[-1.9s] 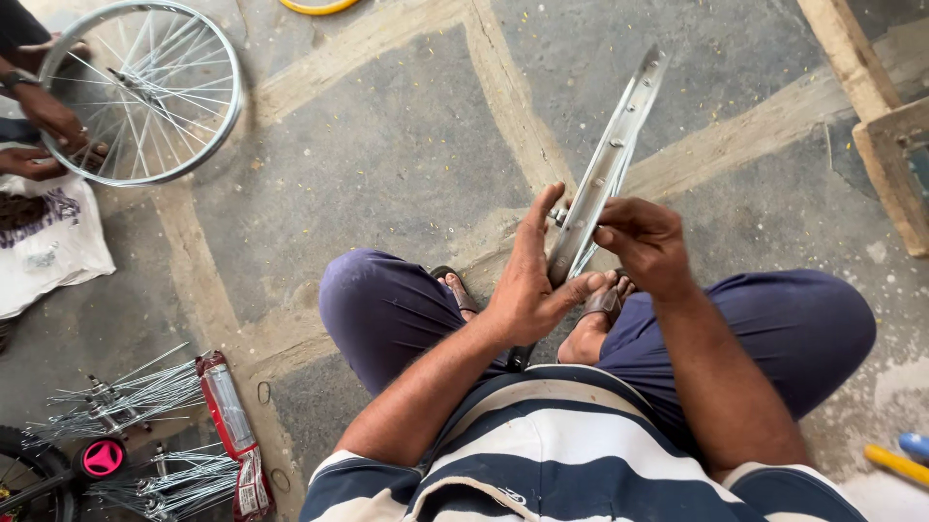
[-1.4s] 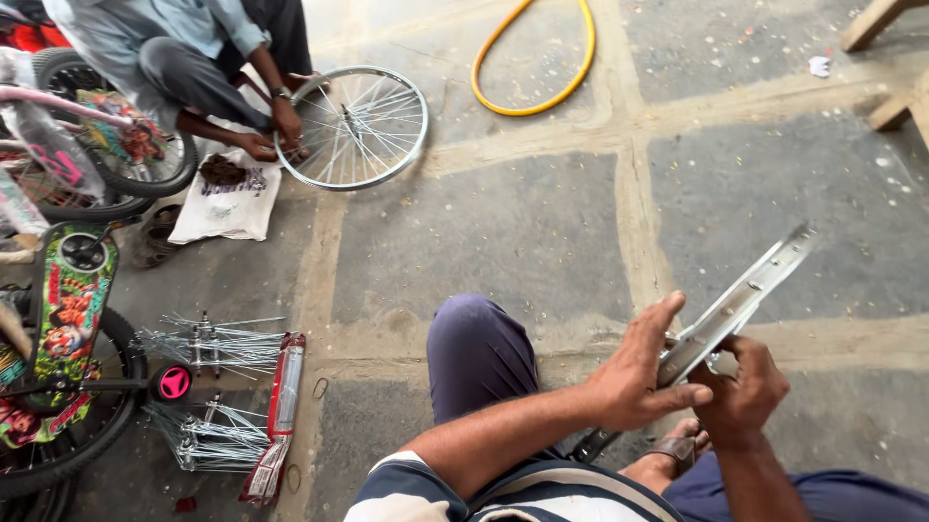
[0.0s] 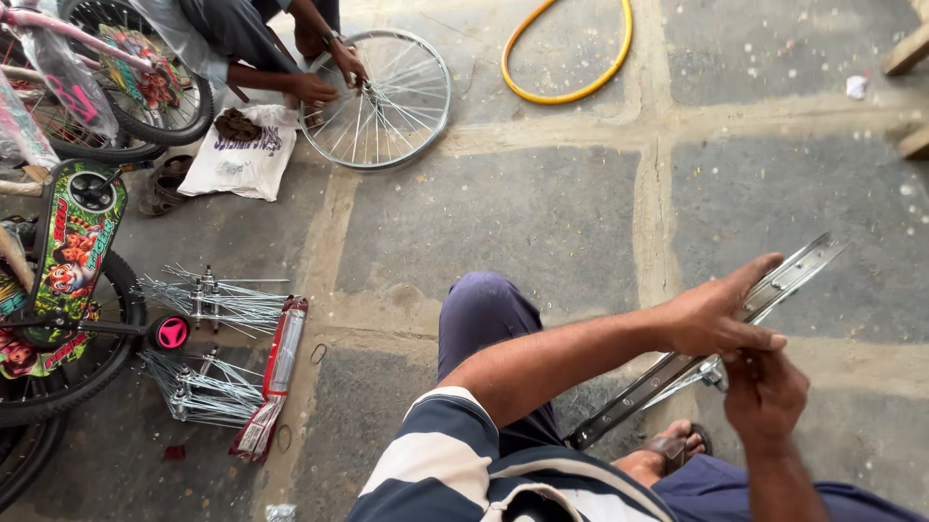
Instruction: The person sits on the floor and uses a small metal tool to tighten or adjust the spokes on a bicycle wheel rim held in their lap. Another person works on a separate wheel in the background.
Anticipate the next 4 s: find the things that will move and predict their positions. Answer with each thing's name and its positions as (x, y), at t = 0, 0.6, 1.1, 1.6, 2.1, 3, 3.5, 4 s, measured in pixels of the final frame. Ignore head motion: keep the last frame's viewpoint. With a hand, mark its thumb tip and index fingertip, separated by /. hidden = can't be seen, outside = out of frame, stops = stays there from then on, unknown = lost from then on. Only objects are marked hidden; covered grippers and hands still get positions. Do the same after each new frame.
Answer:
silver spoked bicycle wheel: (726, 326) (742, 327) (732, 301) (739, 317) (738, 322) (749, 317) (763, 320) (749, 315)
left hand: (792, 341)/(778, 249) (695, 391)/(726, 308) (677, 372)/(677, 284) (699, 397)/(680, 300) (722, 393)/(706, 294) (720, 393)/(703, 288) (726, 400)/(709, 292) (716, 390)/(697, 290)
right hand: (732, 343)/(742, 330) (733, 365)/(746, 354) (758, 346)/(762, 321) (702, 353)/(703, 318) (720, 353)/(728, 338) (740, 353)/(747, 344) (684, 352)/(686, 328) (700, 343)/(710, 315)

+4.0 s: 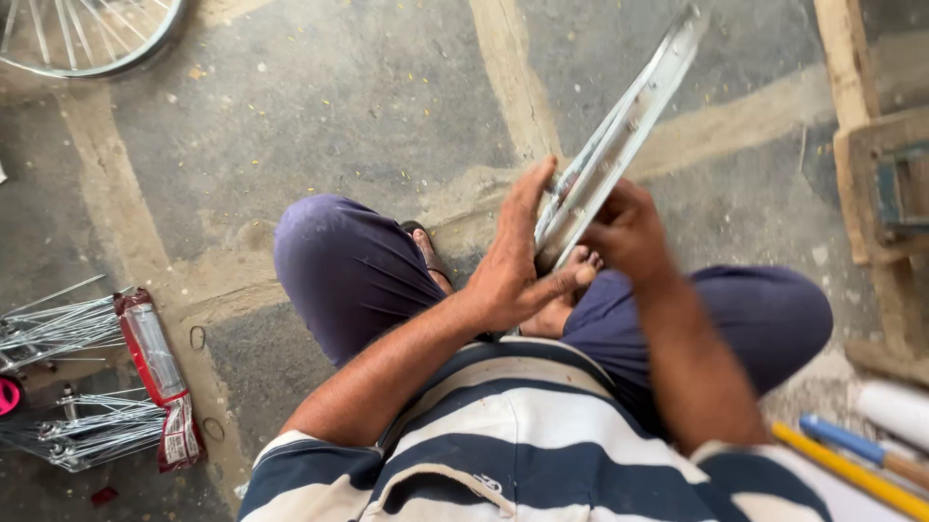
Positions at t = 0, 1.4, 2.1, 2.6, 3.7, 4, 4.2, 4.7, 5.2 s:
silver spoked bicycle wheel: (601, 171) (595, 185) (582, 175) (593, 174) (606, 169) stops
left hand: (588, 276)/(540, 167) (584, 280)/(539, 170) (599, 216)/(582, 100) (575, 268)/(550, 166) (589, 276)/(544, 169) (592, 277)/(541, 166) (590, 275)/(540, 164) (587, 277)/(540, 166) (589, 295)/(543, 175)
right hand: (564, 217)/(566, 178) (581, 243)/(550, 218) (591, 214)/(582, 201) (601, 194)/(584, 180) (586, 229)/(587, 213) (559, 208)/(559, 183) (579, 211)/(577, 176) (611, 209)/(613, 173) (556, 230)/(552, 195)

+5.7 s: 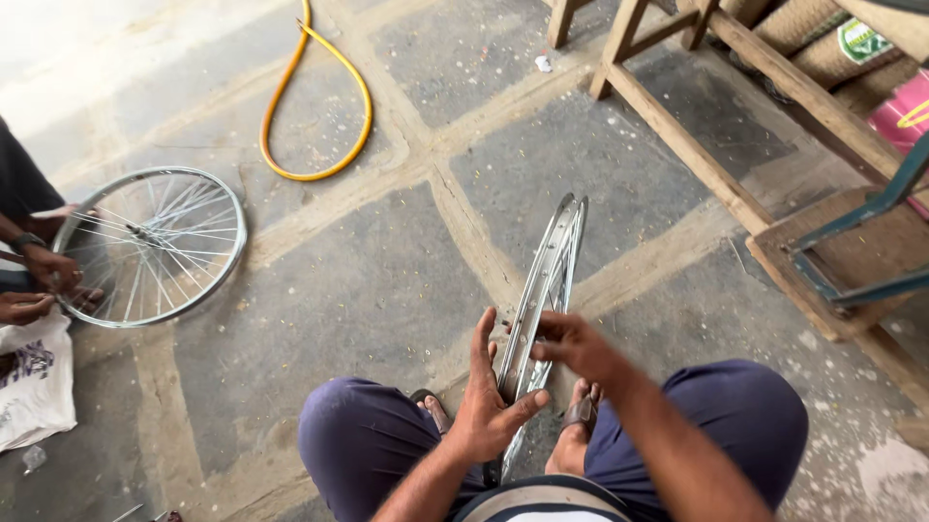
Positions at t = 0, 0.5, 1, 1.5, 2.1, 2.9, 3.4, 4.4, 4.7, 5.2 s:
silver spoked bicycle wheel: (537, 312) (534, 307) (533, 307) (533, 305) (529, 305) (516, 303) (536, 306) (534, 304) (534, 308) (526, 304)
left hand: (543, 398)/(482, 316) (542, 395)/(483, 312) (547, 401)/(484, 318) (538, 396)/(478, 315) (541, 397)/(483, 319) (531, 324)/(492, 243) (536, 392)/(489, 315) (548, 405)/(482, 317) (545, 405)/(485, 317) (537, 399)/(487, 317)
right hand: (528, 351)/(512, 326) (554, 330)/(551, 304) (517, 354)/(516, 327) (528, 360)/(508, 337) (539, 350)/(536, 326) (519, 344)/(530, 316) (550, 334)/(538, 325) (511, 337)/(517, 322) (519, 349)/(510, 336) (532, 350)/(530, 330)

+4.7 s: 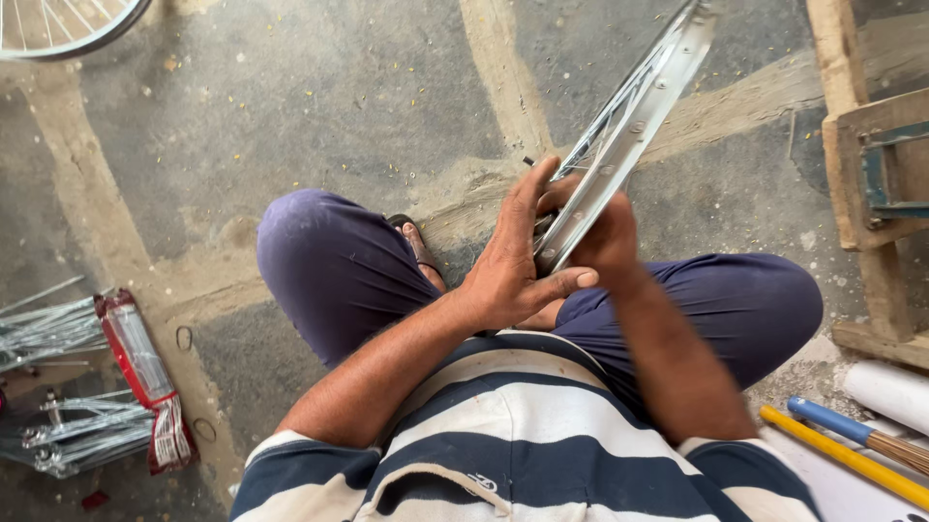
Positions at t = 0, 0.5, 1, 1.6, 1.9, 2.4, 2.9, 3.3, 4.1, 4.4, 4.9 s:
silver spoked bicycle wheel: (607, 162) (595, 155) (587, 159) (578, 154) (583, 157) (588, 155) (599, 154) (594, 156) (586, 156) (588, 150) (602, 153)
left hand: (589, 285)/(540, 160) (582, 276)/(540, 159) (577, 271)/(531, 152) (572, 267)/(522, 153) (575, 269)/(527, 154) (580, 278)/(528, 158) (581, 277)/(531, 161) (580, 278)/(536, 165) (573, 272)/(548, 171) (573, 270)/(550, 173) (585, 275)/(563, 173)
right hand: (564, 210)/(556, 190) (577, 214)/(580, 188) (574, 227)/(597, 205) (566, 219)/(564, 194) (565, 213)/(558, 174) (555, 219)/(573, 192) (558, 196)/(582, 172) (593, 225)/(586, 186) (542, 220)/(536, 181) (552, 194)/(581, 189) (581, 232)/(567, 188)

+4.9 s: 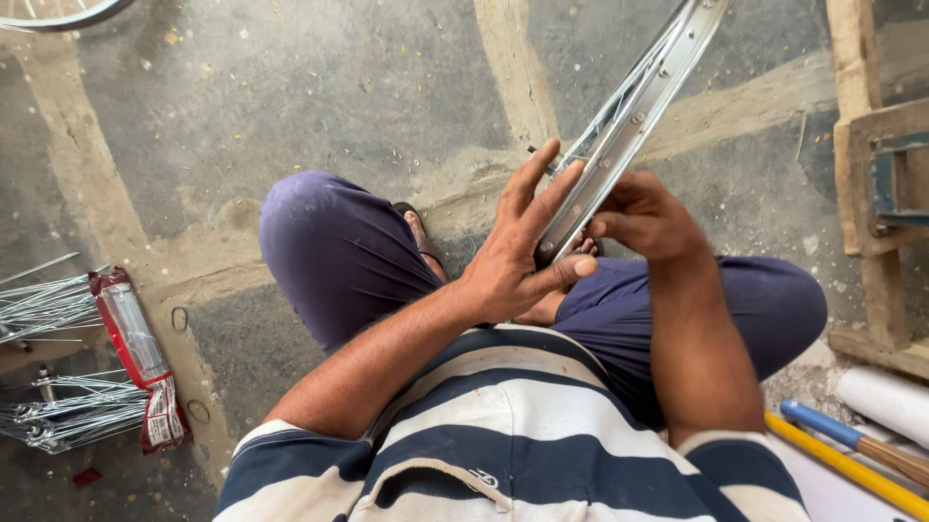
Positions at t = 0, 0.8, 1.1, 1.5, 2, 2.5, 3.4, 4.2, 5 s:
silver spoked bicycle wheel: (613, 149) (590, 154) (596, 145) (615, 150) stops
small metal spoke key: hidden (597, 176) (601, 189) (606, 208) (601, 209) (597, 209) hidden (600, 203) (606, 200)
left hand: (589, 274)/(572, 168) (568, 235)/(562, 127) (565, 251)/(562, 153) (592, 264)/(556, 147) (592, 261)/(547, 141) (590, 266)/(548, 147) (593, 264)/(550, 152) (587, 265)/(544, 150) (585, 265)/(546, 155)
right hand: (586, 229)/(575, 184) (584, 202)/(610, 172) (589, 182)/(581, 164) (568, 178)/(596, 183) (577, 174)/(583, 154) (559, 204)/(585, 203) (564, 169)/(581, 139) (605, 206)/(616, 176) (552, 177)/(574, 151)

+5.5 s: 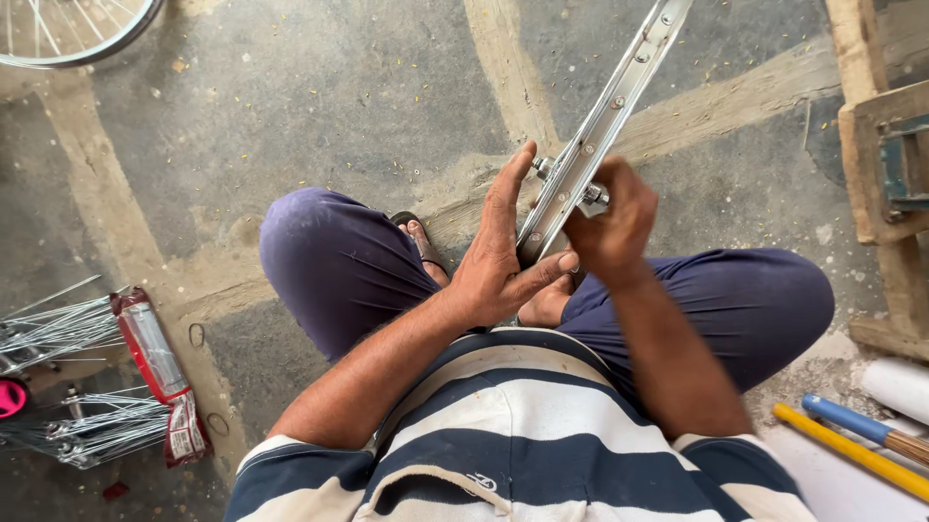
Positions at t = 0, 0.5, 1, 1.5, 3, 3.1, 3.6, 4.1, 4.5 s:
silver spoked bicycle wheel: (585, 152) (574, 150) (588, 151) (594, 157) (602, 164) (605, 155) (594, 150) stops
small metal spoke key: (594, 199) hidden hidden hidden hidden hidden hidden (589, 220) hidden
left hand: (568, 264)/(519, 157) (605, 181)/(576, 53) (564, 259)/(539, 153) (574, 274)/(539, 164) (583, 280)/(562, 185) (586, 278)/(565, 180) (580, 271)/(553, 171) (578, 272)/(530, 167) (582, 272)/(533, 168)
right hand: (548, 194)/(571, 169) (582, 185)/(580, 184) (590, 184)/(575, 168) (570, 220)/(566, 174) (587, 232)/(573, 204) (568, 232)/(562, 194) (563, 189)/(570, 152) (551, 200)/(579, 203) (580, 229)/(559, 188)

